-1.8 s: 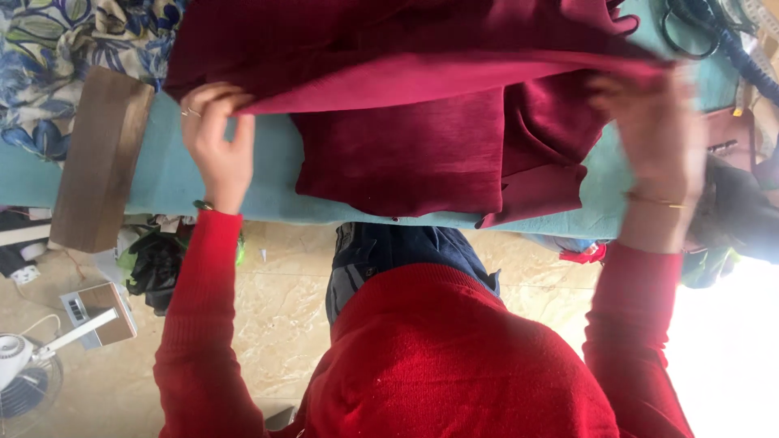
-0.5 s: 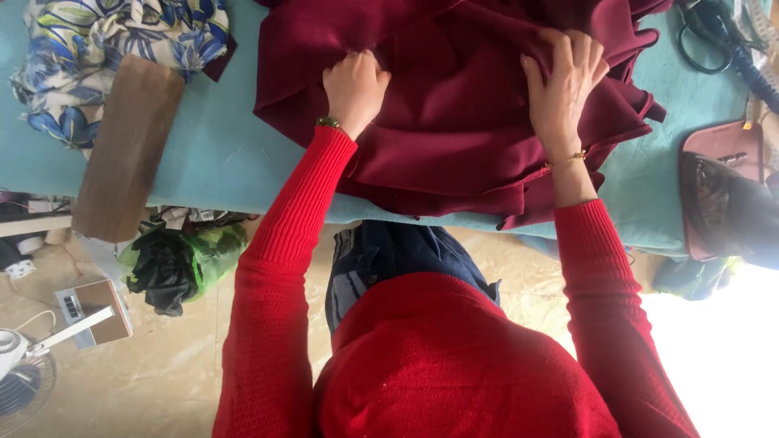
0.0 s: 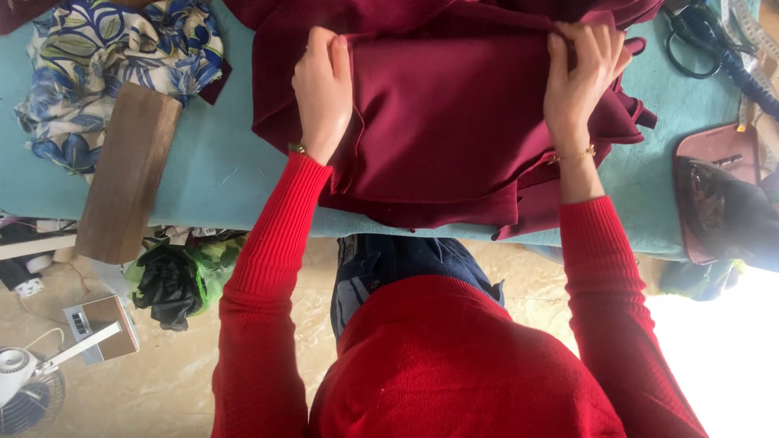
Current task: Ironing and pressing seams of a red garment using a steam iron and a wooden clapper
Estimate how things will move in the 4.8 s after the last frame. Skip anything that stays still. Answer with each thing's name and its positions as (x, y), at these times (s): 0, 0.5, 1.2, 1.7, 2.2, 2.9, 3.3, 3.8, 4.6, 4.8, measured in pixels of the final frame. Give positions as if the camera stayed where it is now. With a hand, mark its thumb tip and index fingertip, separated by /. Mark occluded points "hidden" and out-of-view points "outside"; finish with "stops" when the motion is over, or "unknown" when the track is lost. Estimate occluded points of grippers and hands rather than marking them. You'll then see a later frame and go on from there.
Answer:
burgundy garment: (444, 97) (441, 98) (442, 101) (440, 109) (443, 110) (444, 111) (441, 112) stops
steam iron: (733, 213) (733, 213) (733, 213) (733, 213) (733, 213) (733, 213) (733, 213) (733, 213) (742, 231) (630, 241)
left hand: (338, 40)/(342, 55) (356, 105)/(350, 80) (346, 170)/(356, 163) (359, 170)/(355, 168) (366, 166)/(364, 167) (454, 230)/(465, 200) (465, 230)/(464, 191) (488, 228)/(483, 192) (489, 226)/(491, 193) (488, 226)/(490, 194)
right hand: (553, 35)/(554, 34) (537, 75)/(550, 47) (526, 166)/(541, 155) (551, 184)/(546, 175) (467, 230)/(477, 203) (507, 205)/(513, 186) (497, 188)/(505, 183) (643, 179)/(691, 167) (770, 218)/(778, 218) (638, 244)/(649, 224)

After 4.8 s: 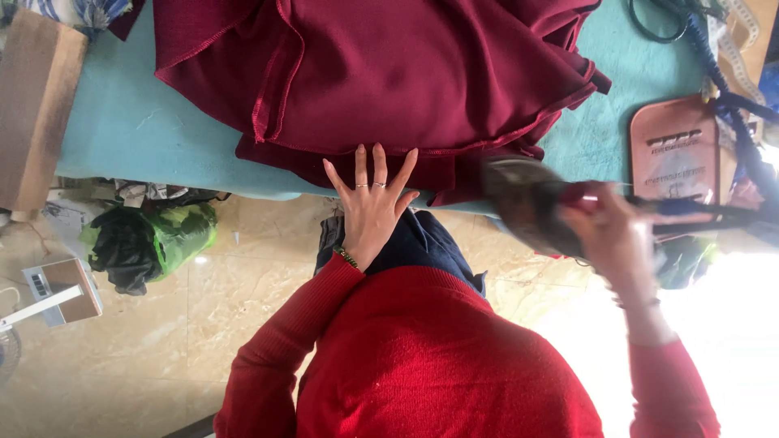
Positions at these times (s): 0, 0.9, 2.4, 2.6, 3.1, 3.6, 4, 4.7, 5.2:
burgundy garment: (383, 67) (383, 67) (383, 67) (378, 78) (378, 73) (377, 71) (380, 72) (370, 81) (374, 80)
steam iron: (562, 209) (469, 188) (425, 196) (418, 198) (388, 184) (363, 173) (376, 177) (484, 215) (373, 186)
left hand: (417, 188)/(414, 151) (381, 187)/(375, 150) (256, 133)/(262, 129) (260, 125)/(258, 122) (264, 116)/(249, 107) (265, 121)/(258, 116) stops
right hand: (568, 212)/(581, 192) (457, 203)/(478, 174) (403, 214)/(426, 184) (396, 215)/(420, 185) (365, 201)/(386, 169) (330, 187)/(358, 148) (343, 191)/(372, 158) (472, 221)/(500, 208) (344, 202)/(376, 173)

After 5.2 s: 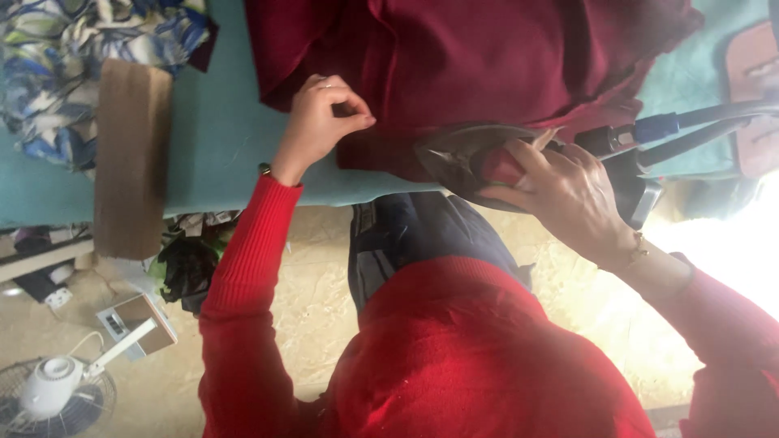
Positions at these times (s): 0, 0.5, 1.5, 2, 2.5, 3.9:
burgundy garment: (456, 58) (458, 52) (463, 45) stops
steam iron: (502, 168) (462, 158) (451, 150) (448, 147) (455, 147) (514, 157)
wooden clapper block: (133, 159) (133, 159) (133, 159) (133, 159) (89, 157) (333, 149)
left hand: (373, 119)/(363, 120) (365, 133)/(364, 121) (363, 118)/(362, 114) (185, 93)/(126, 73) (127, 146)/(42, 158) (370, 160)/(342, 103)
right hand: (483, 189)/(521, 153) (446, 184)/(477, 143) (431, 171)/(474, 143) (429, 164)/(469, 134) (435, 167)/(476, 134) (498, 177)/(539, 131)

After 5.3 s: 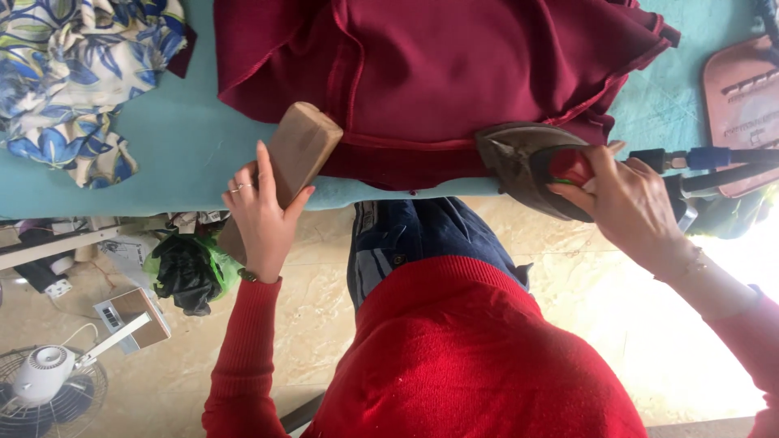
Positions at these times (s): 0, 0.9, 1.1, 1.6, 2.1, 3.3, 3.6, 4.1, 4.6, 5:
burgundy garment: (426, 67) (426, 67) (426, 67) (426, 67) (426, 67) (423, 51) (420, 52) (428, 13) (430, 7) outside
steam iron: (562, 173) (616, 174) (672, 160) (766, 126) stops
wooden clapper block: (280, 180) (448, 160) (455, 158) (481, 161) (531, 155) (111, 135) (136, 120) stops
left hand: (313, 185)/(261, 147) (460, 183)/(466, 122) (460, 182)/(471, 118) (477, 181)/(485, 116) (525, 177)/(556, 111) (209, 118)/(154, 78) (314, 134)/(332, 125) (302, 65)/(301, 64) (336, 74)/(324, 61) (315, 49)/(309, 45)
right hand: (556, 188)/(593, 163) (653, 179)/(662, 159) (728, 142)/(726, 140) outside (739, 125)/(746, 89) (551, 125)/(539, 132) (563, 113)/(550, 126) outside/(560, 7) (610, 30)/(584, 31) (595, 28)/outside

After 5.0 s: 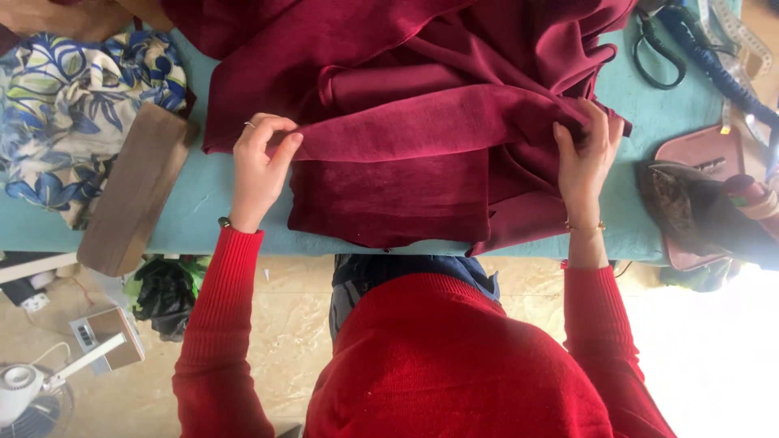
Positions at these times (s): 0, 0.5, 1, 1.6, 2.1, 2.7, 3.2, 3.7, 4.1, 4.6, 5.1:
burgundy garment: (420, 85) (409, 64) (390, 67) (388, 81) (390, 122) stops
steam iron: (712, 209) (712, 209) (712, 209) (712, 209) (712, 209) (712, 209) (728, 202) (567, 252) (458, 236) (423, 224) (447, 225)
wooden clapper block: (136, 189) (136, 189) (136, 189) (136, 189) (136, 189) (136, 189) (136, 189) (136, 189) (136, 189) (121, 199) (108, 213)
left hand: (300, 132)/(294, 128) (187, 54)/(186, 43) (140, 39)/(136, 52) (144, 91)/(148, 81) (203, 183)/(204, 175) (296, 209)/(273, 186) (404, 243)/(400, 204) (388, 237)/(377, 200) (379, 243)/(371, 198) (145, 194)/(98, 182) (157, 210)/(81, 191)
right hand: (554, 124)/(577, 104) (544, 125)/(552, 108) (539, 141)/(545, 132) (554, 145)/(561, 147) (528, 194)/(529, 194) (667, 187)/(728, 194) (713, 201)/(724, 186) (568, 269)/(574, 247) (431, 262)/(456, 236) (396, 246)/(421, 216) (427, 250)/(453, 217)

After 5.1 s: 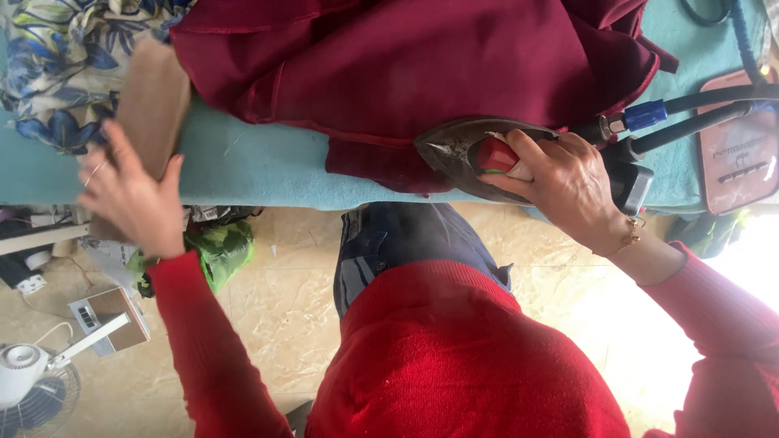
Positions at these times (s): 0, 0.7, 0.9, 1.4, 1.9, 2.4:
steam iron: (497, 158) (576, 165) (621, 171) (760, 159) outside (751, 143)
wooden clapper block: (141, 140) (402, 179) (444, 153) (472, 137) (432, 125) (89, 137)
left hand: (182, 153)/(105, 121) (399, 211)/(384, 166) (427, 187)/(438, 135) (443, 183)/(469, 117) (412, 167)/(407, 107) (123, 147)/(46, 138)
right hand: (484, 178)/(514, 139) (560, 177)/(589, 140) (605, 181)/(635, 153) outside outside (593, 135)/(560, 135)

